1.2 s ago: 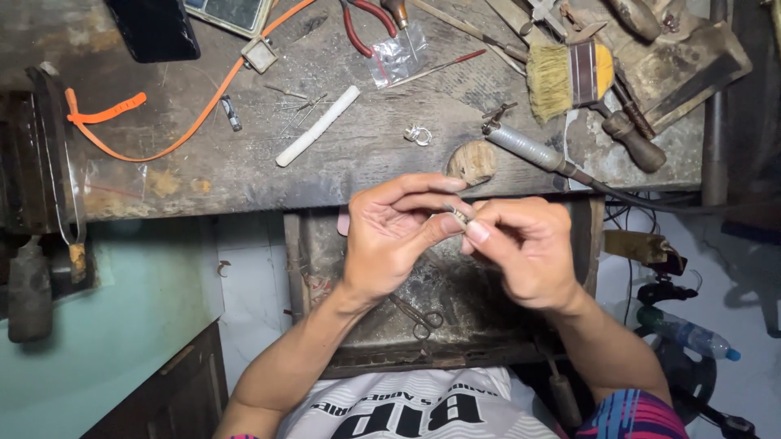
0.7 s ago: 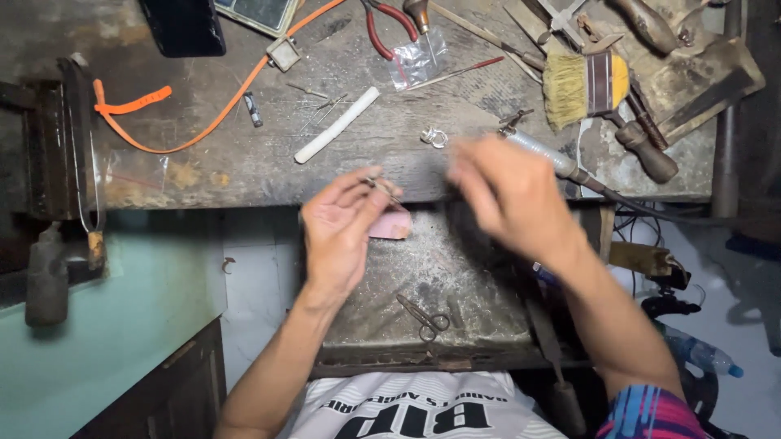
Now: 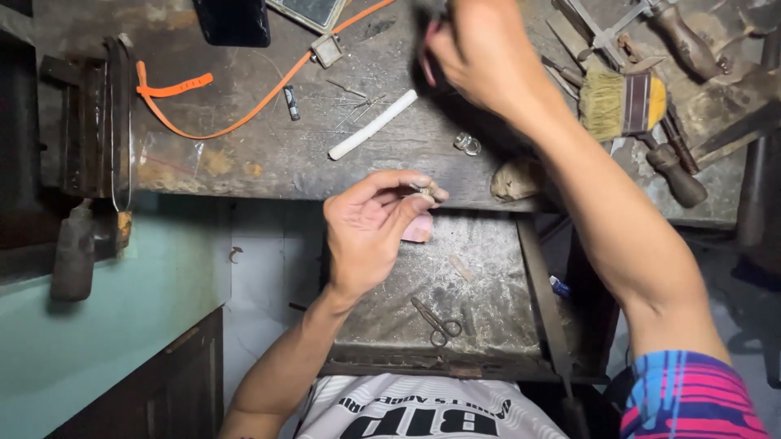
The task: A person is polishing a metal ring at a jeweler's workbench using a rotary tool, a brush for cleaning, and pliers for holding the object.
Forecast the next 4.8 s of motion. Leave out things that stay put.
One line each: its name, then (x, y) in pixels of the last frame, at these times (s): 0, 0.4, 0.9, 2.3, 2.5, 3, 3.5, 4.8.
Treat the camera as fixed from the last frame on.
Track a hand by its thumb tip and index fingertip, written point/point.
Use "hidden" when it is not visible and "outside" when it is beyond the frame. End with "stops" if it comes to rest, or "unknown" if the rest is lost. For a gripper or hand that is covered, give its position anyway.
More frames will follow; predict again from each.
small metal piece: (426, 193) (439, 175) (438, 184) (449, 194) (448, 189) (456, 194) (461, 187) (401, 195)
red-handled pliers: (431, 43) (482, 214) (481, 215) (481, 223) (480, 214) (487, 221) hidden (552, 39)
left hand: (429, 200)/(427, 182) (443, 184)/(444, 165) (449, 193)/(449, 174) (457, 199)/(459, 191) (452, 195)/(458, 185) (462, 202)/(467, 192) (474, 206)/(476, 175) (398, 192)/(398, 187)
right hand: (453, 37)/(457, 35) (485, 223)/(456, 238) (480, 225)/(488, 262) (480, 233)/(478, 247) (482, 227)/(479, 223) (491, 234)/(484, 232) (575, 148)/(562, 146) unknown

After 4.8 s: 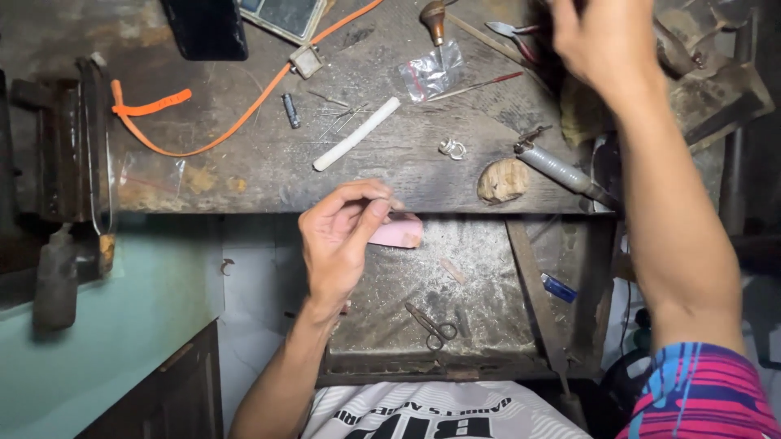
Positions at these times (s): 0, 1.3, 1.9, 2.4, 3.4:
small metal piece: (388, 205) (521, 199) (519, 212) (500, 202) (502, 229)
gray rotary tool handpiece: (553, 168) (582, 228) (576, 232) (546, 213) (537, 236)
left hand: (385, 202)/(385, 197) (511, 196)/(508, 181) (530, 214)/(525, 201) (511, 218)/(500, 185) (518, 237)/(496, 241)

